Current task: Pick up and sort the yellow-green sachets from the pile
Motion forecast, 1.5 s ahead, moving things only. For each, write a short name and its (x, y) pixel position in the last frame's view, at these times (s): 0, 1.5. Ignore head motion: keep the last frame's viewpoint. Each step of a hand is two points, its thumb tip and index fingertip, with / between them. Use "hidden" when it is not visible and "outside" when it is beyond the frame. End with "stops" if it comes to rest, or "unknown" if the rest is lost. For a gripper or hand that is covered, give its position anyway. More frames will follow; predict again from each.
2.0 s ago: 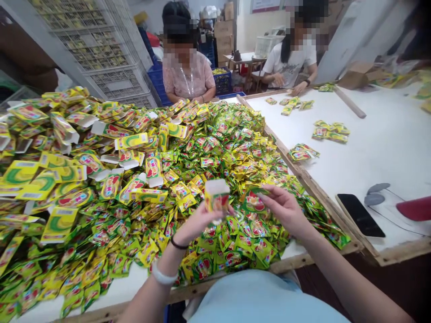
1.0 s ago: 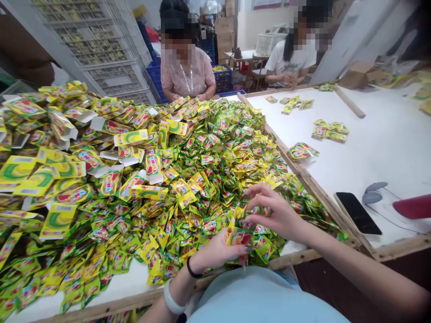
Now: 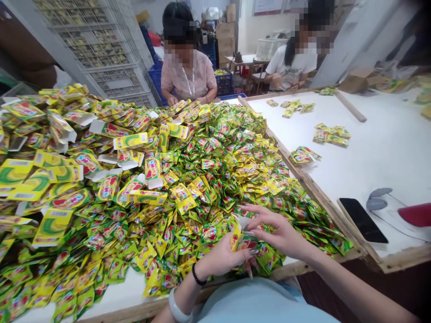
small yellow carton: (241, 237) (370, 169)
left hand: (258, 255)/(258, 251) (227, 200)/(232, 198)
right hand: (253, 235)/(248, 233) (238, 212)/(239, 213)

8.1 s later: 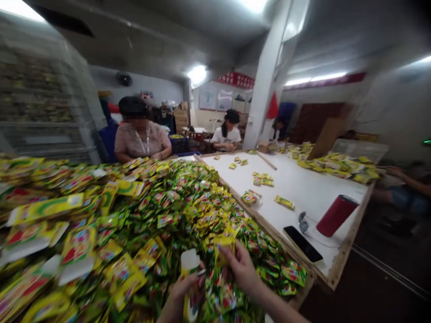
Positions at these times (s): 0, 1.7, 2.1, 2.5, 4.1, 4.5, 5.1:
small yellow carton: hidden hidden (208, 290) (250, 197) hidden hidden hidden

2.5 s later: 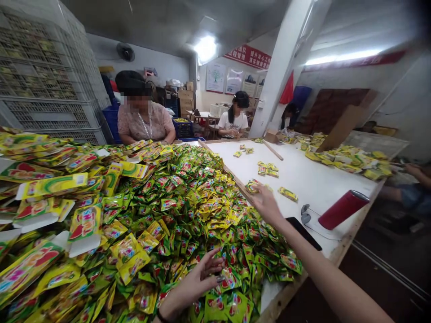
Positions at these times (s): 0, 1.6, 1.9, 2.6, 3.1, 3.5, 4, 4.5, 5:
small yellow carton: (253, 188) hidden hidden hidden (295, 198) stops
small yellow carton: (86, 228) (86, 228) (86, 228) (86, 228) (86, 228) (86, 228) (86, 228) (86, 228) (211, 257)
bunch of yellow-green sachets: hidden hidden hidden hidden (240, 235) (242, 269) (229, 280) (224, 282) (252, 265)
left hand: (216, 281)/(219, 251) (27, 221)/outside (107, 200)/(83, 195) (9, 250)/(1, 246) (149, 208)/(138, 198) (187, 264)/(183, 265) (198, 278)/(199, 282) (211, 279)/(209, 285) (218, 264)/(213, 243)

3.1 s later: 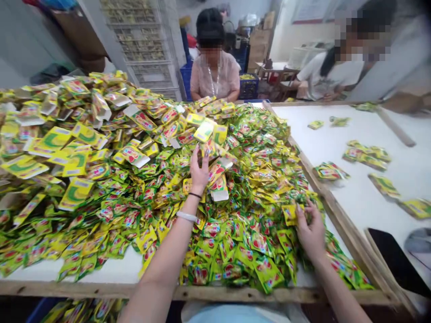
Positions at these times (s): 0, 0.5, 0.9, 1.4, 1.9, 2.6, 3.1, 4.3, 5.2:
small yellow carton: (218, 186) (218, 186) (218, 186) (218, 186) (240, 213) (240, 270) (336, 196) hidden hidden
small yellow carton: hidden (215, 215) (215, 215) (215, 215) (215, 215) (215, 215) (215, 215) (215, 215) (237, 229)
bunch of yellow-green sachets: (292, 214) (285, 245) (269, 246) (264, 245) (301, 250) (273, 278) hidden hidden hidden
bunch of yellow-green sachets: hidden hidden hidden hidden hidden hidden hidden (248, 228) (280, 238)
left hand: (207, 157)/(200, 146) (231, 213)/(228, 212) (239, 228)/(238, 231) (251, 236)/(248, 239) (260, 228)/(258, 208) (278, 310)/(280, 273) (251, 242)/(251, 221) unknown
right hand: (300, 210)/(303, 214) (290, 246)/(290, 245) (274, 248)/(269, 244) (270, 251)/(264, 235) (304, 253)/(300, 245) (288, 299)/(272, 288) (343, 215)/(343, 205) (258, 230)/(260, 236) (280, 237)/(277, 226)

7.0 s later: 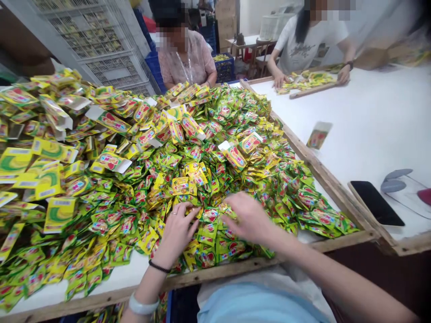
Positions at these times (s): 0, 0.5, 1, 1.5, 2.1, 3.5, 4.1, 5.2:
small yellow carton: (319, 135) (327, 128) stops
small yellow carton: (232, 155) (232, 155) (232, 155) (237, 153) (236, 208) (318, 154) (364, 124) (364, 124)
bunch of yellow-green sachets: hidden (218, 213) (244, 199) (273, 196) (257, 213) hidden hidden hidden
left hand: (195, 218)/(200, 210) (214, 211)/(213, 214) (210, 183)/(212, 181) (242, 154)/(232, 146) (244, 205)/(250, 201) (230, 219)/(228, 204) (219, 217)/(215, 210) (231, 189)/(236, 183)
right hand: (231, 210)/(228, 200) (226, 212)/(219, 209) (243, 205)/(237, 199) (268, 200)/(263, 193) (261, 220)/(253, 213) (307, 176)/(309, 166) (240, 214)/(241, 209) (251, 195)/(254, 193)

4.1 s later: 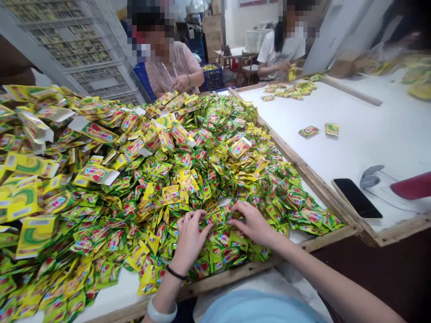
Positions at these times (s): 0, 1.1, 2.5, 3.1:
small yellow carton: (240, 147) (240, 147) (253, 215) (254, 232)
bunch of yellow-green sachets: hidden (237, 196) (264, 211) hidden
left hand: (212, 224)/(208, 217) (222, 195)/(227, 189) (268, 227)/(270, 216) (269, 251)/(259, 205)
right hand: (233, 220)/(233, 214) (240, 200)/(244, 198) (274, 213)/(260, 216) (273, 231)/(262, 233)

